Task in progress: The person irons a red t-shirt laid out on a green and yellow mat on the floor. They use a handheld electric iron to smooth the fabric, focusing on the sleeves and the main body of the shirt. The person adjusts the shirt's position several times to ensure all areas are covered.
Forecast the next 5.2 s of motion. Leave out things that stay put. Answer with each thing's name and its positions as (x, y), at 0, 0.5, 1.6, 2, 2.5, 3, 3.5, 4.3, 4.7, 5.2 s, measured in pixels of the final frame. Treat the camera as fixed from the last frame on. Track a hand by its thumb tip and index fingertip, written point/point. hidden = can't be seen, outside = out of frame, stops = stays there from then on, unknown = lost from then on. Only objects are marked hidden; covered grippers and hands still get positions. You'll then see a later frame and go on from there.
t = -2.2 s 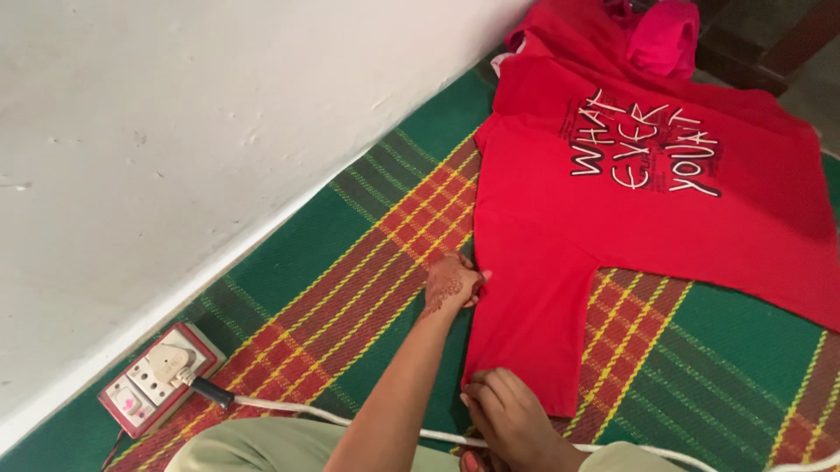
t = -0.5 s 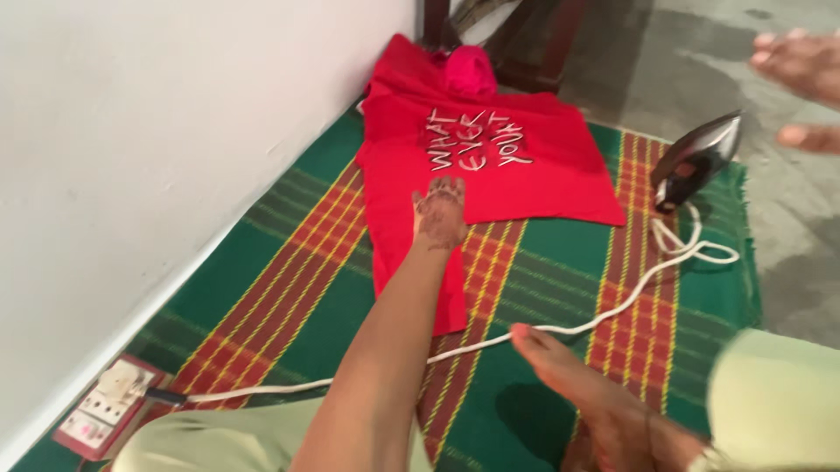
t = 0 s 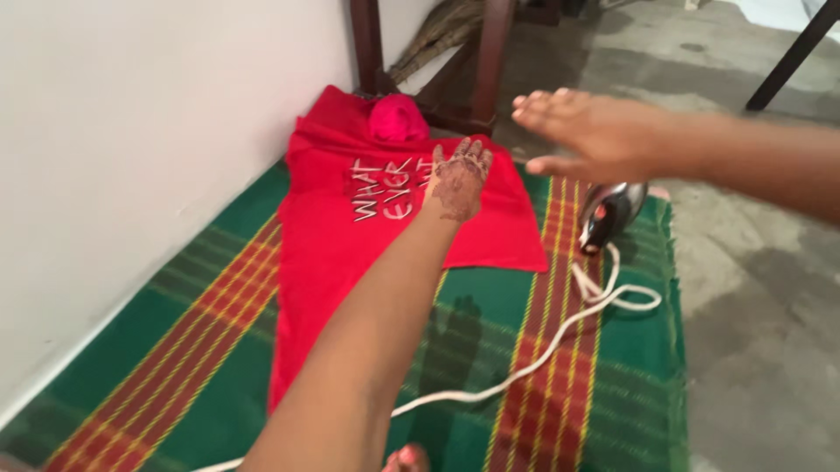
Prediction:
black and chrome electric iron with white cord: (612, 212) (612, 212) (487, 251) (276, 314) (291, 337) (296, 347) (292, 331) (326, 333) (343, 333) (369, 382)
left hand: (473, 188)/(485, 152) (464, 166)/(472, 134) (224, 228)/(255, 183) (257, 259)/(275, 249) (291, 287)/(304, 247) (291, 284)/(308, 245) (293, 283)/(310, 242) (290, 287)/(307, 245) (293, 291)/(313, 249) (288, 288)/(309, 252)
right hand: (536, 172)/(522, 109) (593, 248)/(616, 236) (481, 186)/(488, 208) (278, 258)/(286, 288) (292, 290)/(311, 320) (296, 295)/(312, 330) (292, 276)/(308, 310) (324, 277)/(342, 308) (350, 277)/(354, 313) (381, 321)/(390, 361)

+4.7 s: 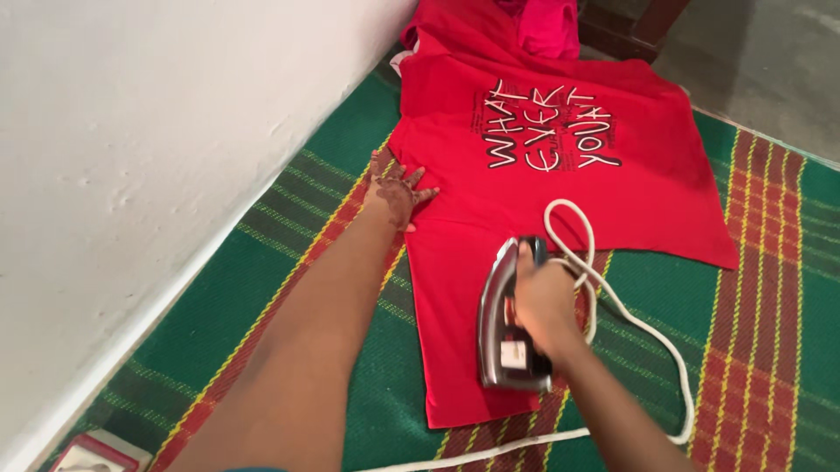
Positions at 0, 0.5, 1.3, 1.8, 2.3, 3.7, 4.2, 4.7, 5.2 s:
black and chrome electric iron with white cord: (513, 319) (542, 384) (467, 212) (620, 217) (757, 270) (751, 248) (724, 197) (577, 173) (650, 177)
left hand: (411, 234)/(438, 187) (402, 228)/(429, 189) (407, 264)/(399, 180) (396, 263)/(395, 181) (407, 257)/(407, 175) (449, 237)/(464, 162) stops
right hand: (522, 247)/(516, 291) (558, 311)/(559, 360) (449, 137)/(458, 175) (613, 153)/(617, 192) (785, 198)/(775, 237) (781, 175)/(774, 219) (733, 124)/(731, 167) (553, 111)/(572, 150) (649, 111)/(655, 151)

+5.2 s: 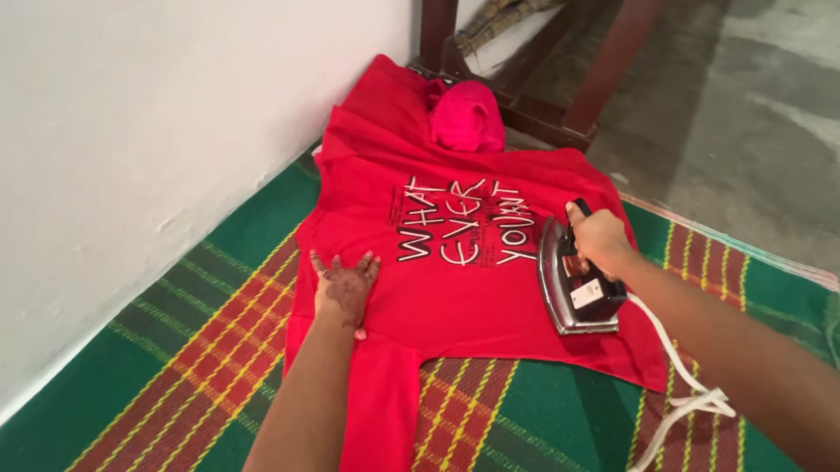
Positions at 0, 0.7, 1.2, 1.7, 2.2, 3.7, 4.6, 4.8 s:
black and chrome electric iron with white cord: (577, 275) (675, 313) (742, 325) (741, 286) (665, 288) (655, 311) (677, 309) (708, 327)
left hand: (358, 338)/(377, 255) (357, 336)/(379, 255) (434, 294)/(441, 270) (641, 396)/(642, 386) (496, 306)/(488, 285) (404, 350)/(397, 263) stops
right hand: (570, 208)/(580, 248) (688, 236)/(686, 279) (733, 261)/(744, 284) (755, 196)/(749, 244) (660, 200)/(663, 245) (645, 228)/(653, 272) (678, 233)/(683, 271) (710, 249)/(713, 283)

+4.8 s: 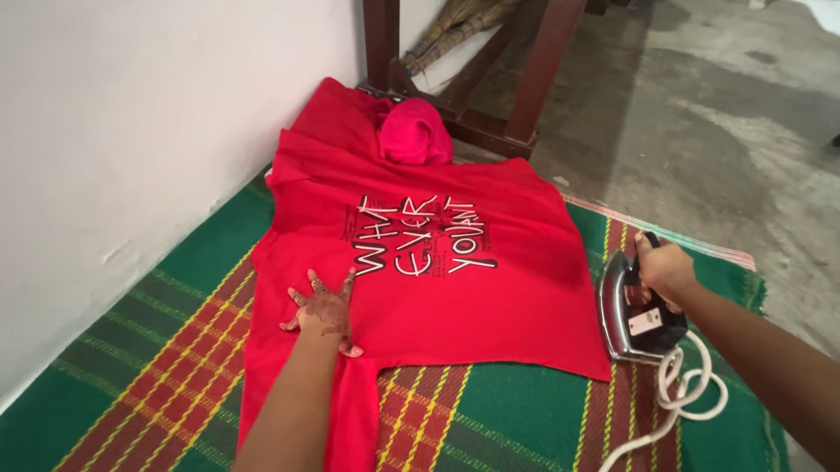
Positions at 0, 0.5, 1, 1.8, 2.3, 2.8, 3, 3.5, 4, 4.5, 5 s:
red t-shirt with white lettering: (415, 253) (415, 253) (415, 253) (415, 253) (415, 253) (415, 253) (415, 253) (415, 253) (413, 257) (410, 292) (395, 389)
black and chrome electric iron with white cord: (639, 305) (590, 293) (561, 309) (681, 277) (656, 232) (655, 266) (664, 264) stops
left hand: (359, 356)/(351, 267) (360, 356)/(350, 273) (359, 353)/(352, 270) (358, 353)/(347, 273) (359, 361)/(351, 276) (362, 352)/(343, 285) (361, 352)/(341, 291) (266, 342)/(303, 310) (252, 353)/(291, 327) (207, 420)/(260, 395) (228, 467)/(238, 455)
right hand: (635, 235)/(642, 266) (585, 220)/(593, 262) (557, 238)/(570, 271) (708, 209)/(705, 254) (710, 202)/(685, 232) (658, 293)/(671, 318) (564, 301)/(587, 309) (455, 375)/(439, 331) (523, 349)/(499, 311) (549, 416)/(519, 379) (492, 417)/(479, 391)

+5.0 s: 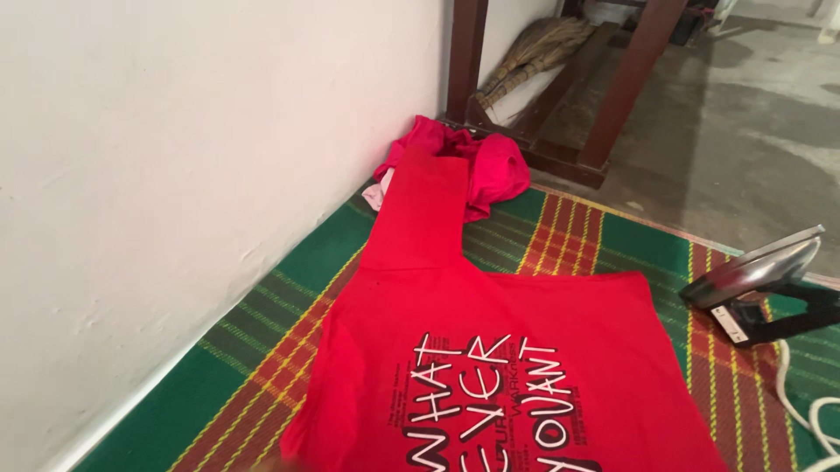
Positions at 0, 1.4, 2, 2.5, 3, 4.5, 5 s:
red t-shirt with white lettering: (488, 400) (489, 395) (490, 385) (508, 461) (549, 62) (505, 349) (494, 364)
left hand: (348, 455)/(354, 446) (460, 262)/(470, 249) (416, 313)/(416, 287) (325, 401)/(344, 381) (294, 40)/outside (374, 331)/(397, 306) (336, 354)/(327, 351)
right hand: (585, 434)/(568, 408) (585, 280)/(594, 270) (657, 342)/(639, 315) (756, 391)/(721, 395) outside (624, 332)/(641, 304) (658, 386)/(637, 357)

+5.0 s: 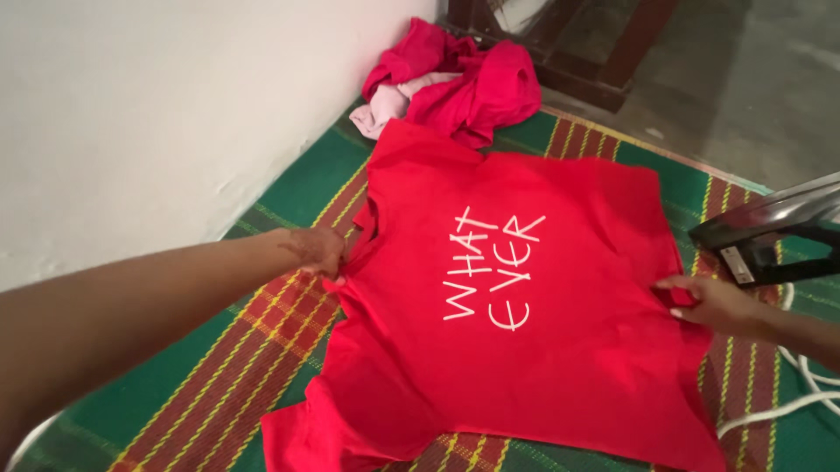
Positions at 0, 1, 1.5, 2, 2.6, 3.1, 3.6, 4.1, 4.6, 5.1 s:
red t-shirt with white lettering: (501, 291) (513, 402) (486, 347) (479, 332) (517, 357) (533, 356) (522, 359) stops
left hand: (338, 282)/(328, 278) (397, 224)/(377, 189) (391, 153)/(390, 103) (394, 138)/(378, 89) (405, 199)/(423, 179) (452, 264)/(458, 226) (454, 261)/(446, 220) (452, 259)/(443, 220) (441, 256)/(438, 223) (375, 257)/(358, 227)
right hand: (669, 313)/(650, 285) (583, 278)/(594, 271) (460, 163)/(465, 141) (504, 169)/(516, 162) (700, 261)/(703, 254) (453, 271)/(457, 242) (684, 278)/(732, 257) (522, 284)/(535, 251) (663, 298)/(709, 277) (558, 284)/(592, 254)

